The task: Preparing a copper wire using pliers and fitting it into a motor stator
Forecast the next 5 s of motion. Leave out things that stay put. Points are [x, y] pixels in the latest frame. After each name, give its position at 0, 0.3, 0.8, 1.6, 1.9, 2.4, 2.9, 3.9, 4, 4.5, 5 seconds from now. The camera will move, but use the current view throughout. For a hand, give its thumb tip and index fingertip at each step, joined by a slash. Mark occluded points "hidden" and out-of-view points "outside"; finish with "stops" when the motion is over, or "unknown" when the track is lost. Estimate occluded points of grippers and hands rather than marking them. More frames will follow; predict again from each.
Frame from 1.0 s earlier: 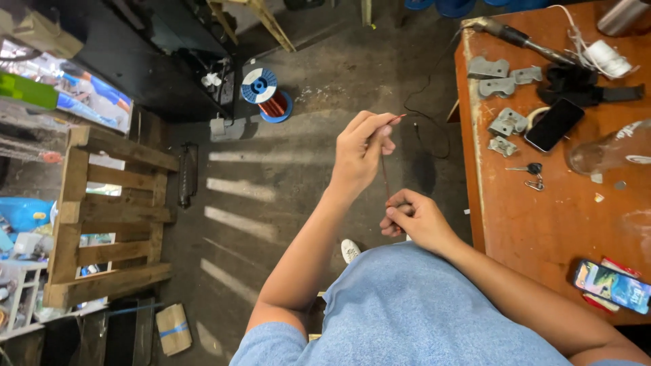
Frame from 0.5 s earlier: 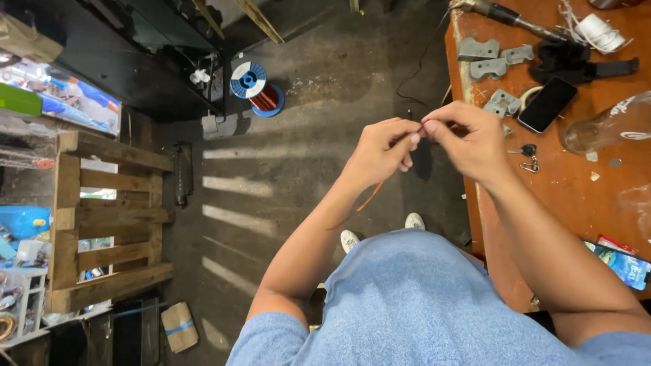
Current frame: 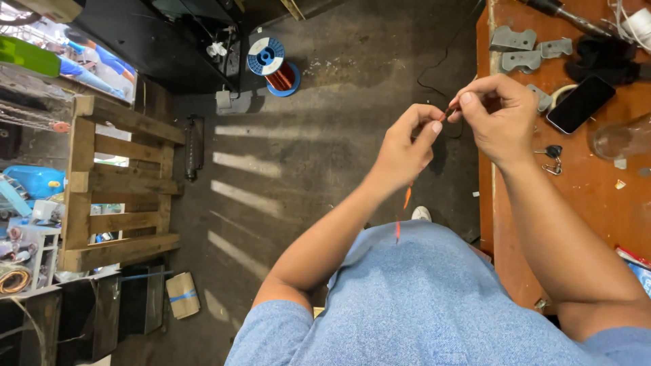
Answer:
short copper wire: [415, 173] [408, 170] [429, 158] [419, 201] [400, 206] [399, 166] [367, 221] [255, 223] [231, 235] [164, 275] [102, 286]
left hand: [436, 124]/[441, 122] [421, 123]/[423, 117] [447, 117]/[454, 118] [449, 142]/[452, 153] [445, 153]/[449, 159] [390, 167]/[399, 167] [392, 169]/[402, 180] [257, 230]/[258, 225] [231, 246]/[233, 244] [185, 279]/[189, 268] [117, 283]/[121, 279]
right hand: [462, 91]/[462, 97] [452, 98]/[449, 111] [464, 103]/[461, 109] [466, 145]/[468, 150] [459, 165]/[446, 153] [400, 172]/[400, 161] [403, 171]/[398, 165] [252, 212]/[250, 216] [231, 220]/[226, 224] [133, 267]/[138, 264] [100, 289]/[102, 292]

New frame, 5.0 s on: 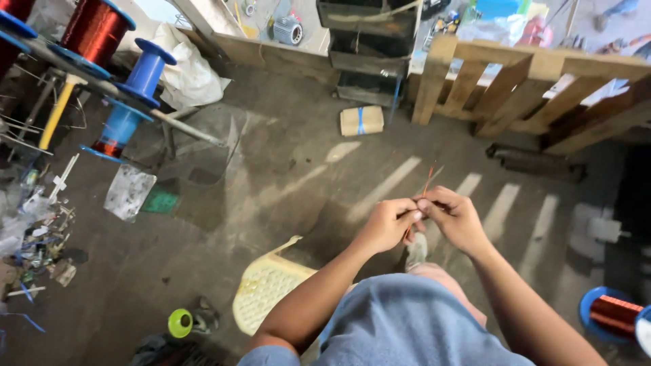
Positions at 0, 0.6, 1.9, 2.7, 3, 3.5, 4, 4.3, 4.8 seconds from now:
short copper wire: [421, 200] [408, 142] [211, 60] [165, 155] [138, 194] [49, 247] [3, 300] outside outside
left hand: [419, 214]/[422, 217] [402, 168]/[409, 172] [235, 80]/[244, 76] [198, 163]/[198, 158] [173, 193]/[167, 188] [91, 229]/[90, 227] [38, 281]/[44, 277] outside outside
right hand: [419, 204]/[415, 205] [415, 107]/[414, 111] [188, 39]/[191, 39] [125, 141]/[122, 140] [99, 193]/[96, 192] [4, 261]/[1, 258] outside outside outside

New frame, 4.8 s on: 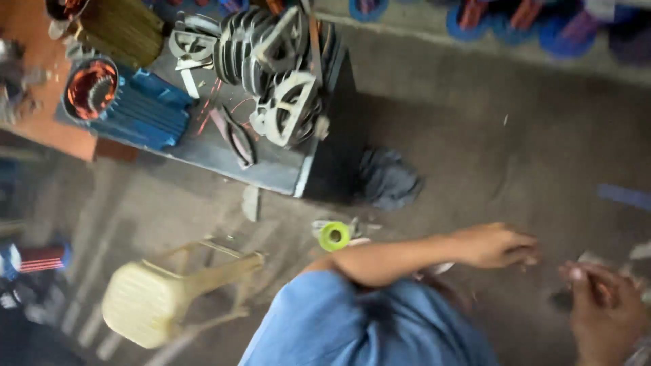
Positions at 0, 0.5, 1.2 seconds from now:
short copper wire: [557, 268] [603, 141] [514, 60]
dark metal pliers: [234, 137] [227, 123] [252, 124]
left hand: [535, 260]/[531, 260] [240, 134]/[222, 147] [268, 133]/[247, 113]
right hand: [579, 267]/[581, 269] [593, 129]/[593, 135] [498, 55]/[499, 60]

